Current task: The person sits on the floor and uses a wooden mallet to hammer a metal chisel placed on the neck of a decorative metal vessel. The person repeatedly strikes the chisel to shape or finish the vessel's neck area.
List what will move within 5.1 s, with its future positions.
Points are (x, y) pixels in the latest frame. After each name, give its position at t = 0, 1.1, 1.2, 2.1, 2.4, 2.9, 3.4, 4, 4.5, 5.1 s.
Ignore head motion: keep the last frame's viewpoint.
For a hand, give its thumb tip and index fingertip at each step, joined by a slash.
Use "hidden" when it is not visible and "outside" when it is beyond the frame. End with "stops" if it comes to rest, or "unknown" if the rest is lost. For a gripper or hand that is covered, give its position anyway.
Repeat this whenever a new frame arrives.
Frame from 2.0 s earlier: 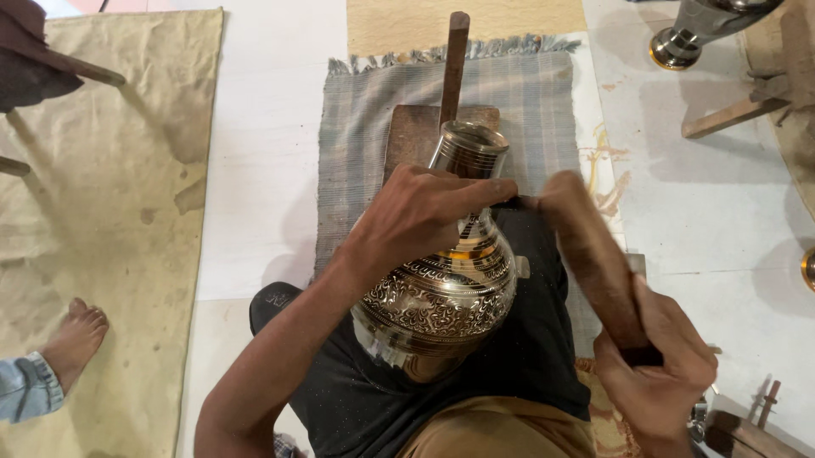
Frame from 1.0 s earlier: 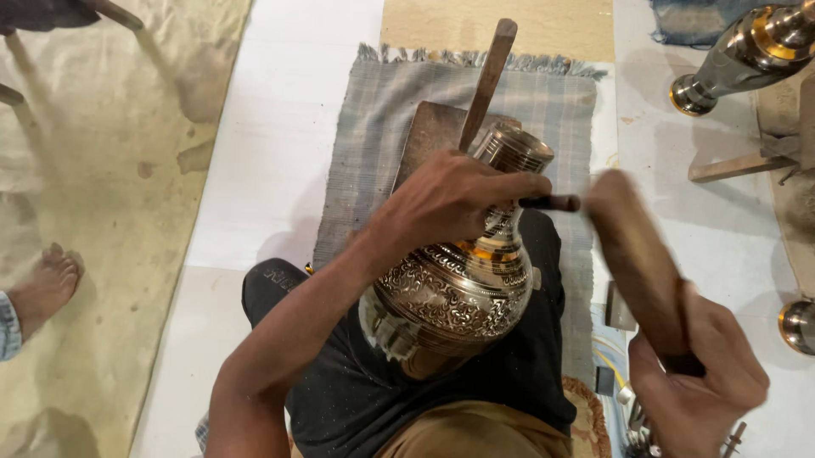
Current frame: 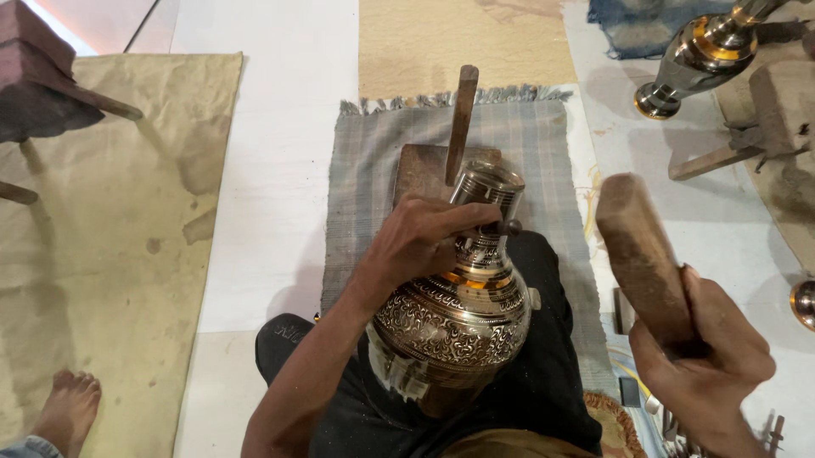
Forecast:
engraved shiny metal vase: (453, 303) (442, 305) (437, 300) (430, 275) (405, 277) (419, 281) (434, 298) (444, 293) (436, 293) (438, 285)
long wooden mallet: (649, 267) (590, 370) (587, 372) (605, 390) (605, 390) (605, 390) (605, 390) (605, 390) (605, 390) (595, 382)
small dark-handled metal chisel: (502, 228) (325, 334) (327, 328) (319, 310) (327, 325) (339, 349) (320, 315) (366, 227) (317, 259) (290, 312)
left hand: (459, 218)/(500, 209) (332, 336)/(339, 333) (337, 335)/(352, 338) (334, 305)/(372, 291) (363, 339)/(370, 328) (347, 362)/(362, 343) (329, 318)/(318, 309) (376, 232)/(392, 230) (343, 251)/(338, 264) (301, 322)/(304, 312)
right hand: (639, 326)/(670, 273) (584, 411)/(603, 378) (584, 404)/(602, 376) (509, 342)/(502, 290) (521, 345)/(509, 297) (496, 339)/(478, 345) (508, 358)/(481, 357) (506, 377)/(492, 371) (515, 352)/(489, 355) (589, 403)/(603, 386)

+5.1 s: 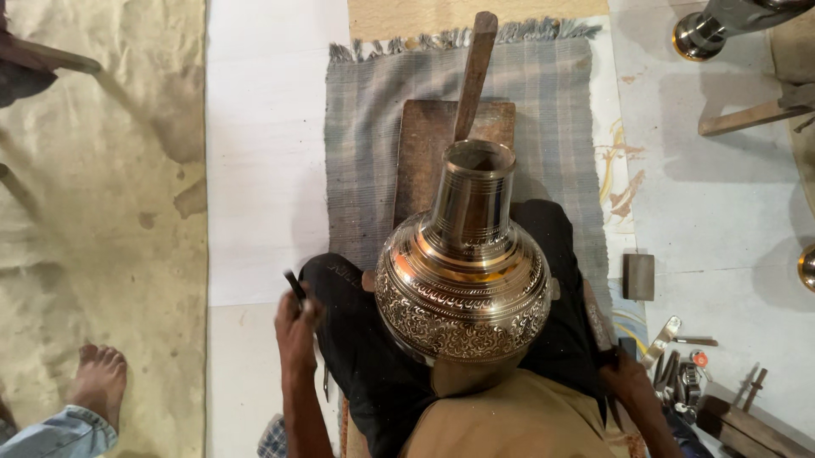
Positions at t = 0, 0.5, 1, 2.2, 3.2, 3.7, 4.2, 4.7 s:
long wooden mallet: (602, 343) (618, 357) (622, 251) (547, 189) (529, 183) (501, 188) (518, 164) (500, 155)
small dark-handled metal chisel: (297, 289) (452, 198) (496, 209) (507, 214) (486, 212) (483, 214) (481, 202) (487, 198)
left hand: (310, 299)/(311, 287) (460, 222)/(464, 187) (460, 221)/(495, 197) (460, 220)/(498, 207) (451, 213)/(485, 192) (464, 218)/(482, 204) (460, 212)/(475, 190) (459, 208)/(480, 195)
right hand: (593, 360)/(606, 344) (601, 361)/(604, 344) (589, 322)/(600, 291) (603, 279)/(611, 242) (607, 254)/(619, 212) (599, 255)/(605, 215) (602, 246)/(607, 202) (592, 238)/(600, 198)

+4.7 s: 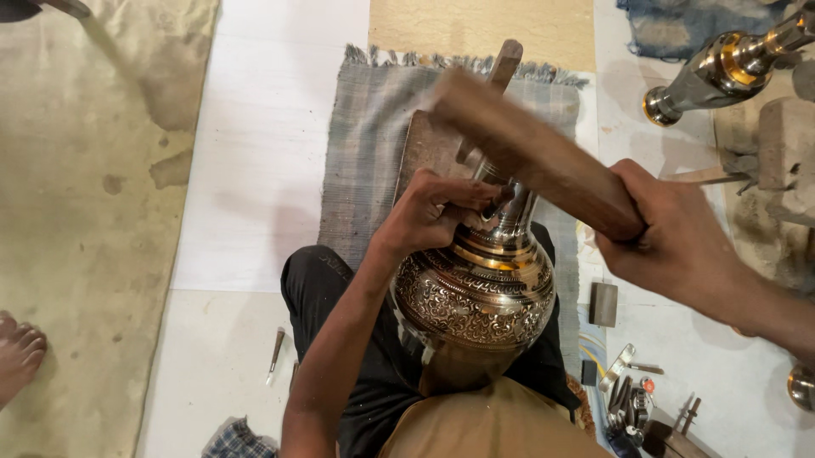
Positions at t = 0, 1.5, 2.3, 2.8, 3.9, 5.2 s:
long wooden mallet: (539, 155) (513, 158) (652, 87) (593, 240) (530, 182) (511, 198)
small dark-handled metal chisel: (497, 201) (480, 207) (461, 168) (507, 189) (488, 203) hidden
left hand: (467, 208)/(493, 197) (467, 207)/(478, 203) (466, 190)/(468, 162) (472, 191)/(508, 180) (465, 199)/(496, 190) (460, 208)/(473, 194)
right hand: (596, 242)/(608, 208) (599, 234)/(592, 193) (593, 202)/(604, 176) (560, 310)/(571, 298) (614, 252)/(629, 222) (614, 241)/(620, 207)

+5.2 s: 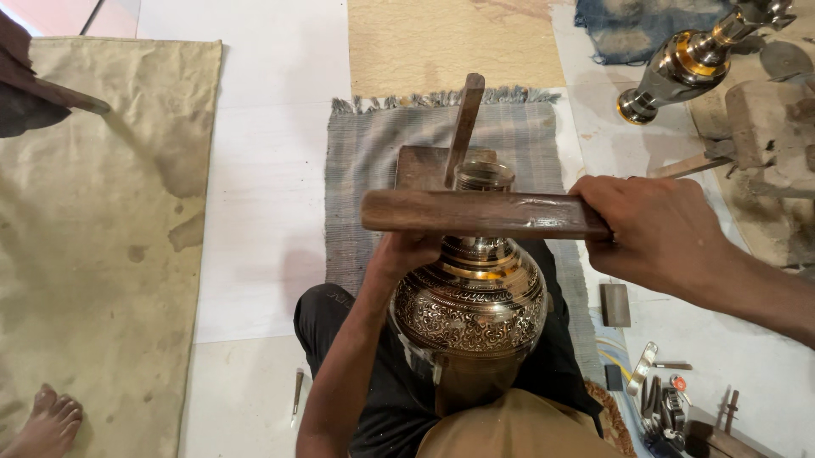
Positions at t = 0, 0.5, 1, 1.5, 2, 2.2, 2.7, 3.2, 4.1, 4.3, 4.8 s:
long wooden mallet: (484, 214) (482, 160) (484, 189) (472, 178) (586, 237) (614, 237) (532, 153) (493, 157) (488, 159) (489, 163) (491, 177)
left hand: (448, 230)/(455, 216) (454, 220)/(462, 205) (446, 218)/(457, 212) (454, 216)/(465, 203) (454, 216)/(467, 195) (454, 218)/(470, 199) (453, 211)/(470, 196) (448, 211)/(470, 195) (446, 216)/(469, 197) stops
right hand: (588, 239)/(585, 207) (587, 236)/(588, 205) (583, 235)/(581, 202) (586, 215)/(583, 186) (557, 281)/(564, 269) (568, 298)/(580, 279) (577, 252)/(585, 216) (578, 239)/(575, 197) (583, 239)/(579, 193) (581, 242)/(576, 194) (582, 248)/(580, 202)

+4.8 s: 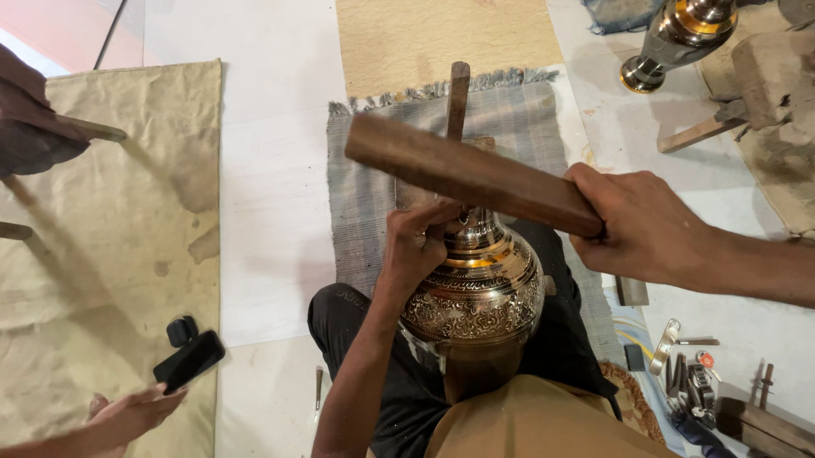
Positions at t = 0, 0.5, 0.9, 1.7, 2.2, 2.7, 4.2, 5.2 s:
long wooden mallet: (474, 177) (482, 154) (475, 153) (460, 188) (464, 191) (465, 174) (543, 184) (457, 182)
right hand: (573, 240)/(566, 193) (570, 227)/(579, 189) (550, 233)/(553, 195) (578, 234)/(562, 195) (584, 239)/(571, 199) (569, 239)/(563, 198) (566, 287)/(577, 241) (589, 230)/(573, 198)

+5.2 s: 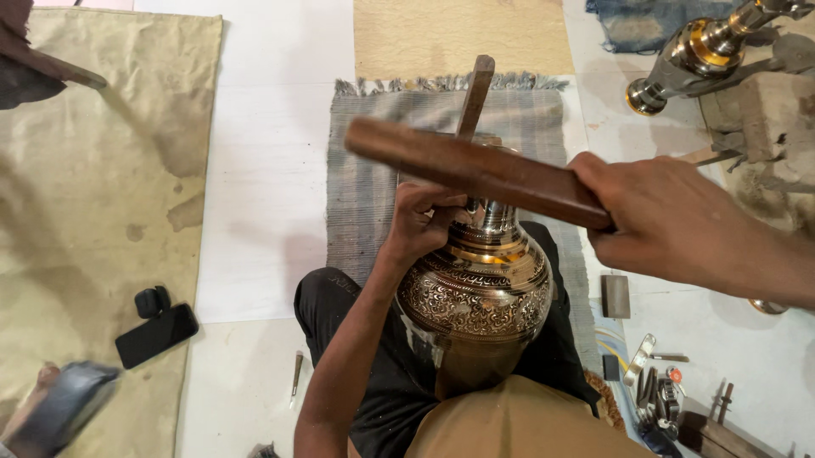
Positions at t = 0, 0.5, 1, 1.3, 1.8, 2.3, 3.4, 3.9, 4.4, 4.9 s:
long wooden mallet: (479, 174) (477, 173) (481, 167) (491, 162) (494, 174) (495, 107) (459, 162) (458, 156) (469, 164) (478, 152)
small dark-handled metal chisel: (469, 205) (470, 207) (472, 206) (475, 200) (471, 205) (465, 191) (462, 199) (461, 197) (459, 196) (453, 190)
right hand: (605, 237)/(594, 205) (602, 238)/(592, 203) (595, 240)/(588, 202) (604, 245)/(592, 194) (616, 240)/(609, 200) (557, 213)/(566, 172) (599, 216)/(583, 177) (587, 222)/(578, 172) (614, 221)/(597, 177) (604, 217)/(590, 184)

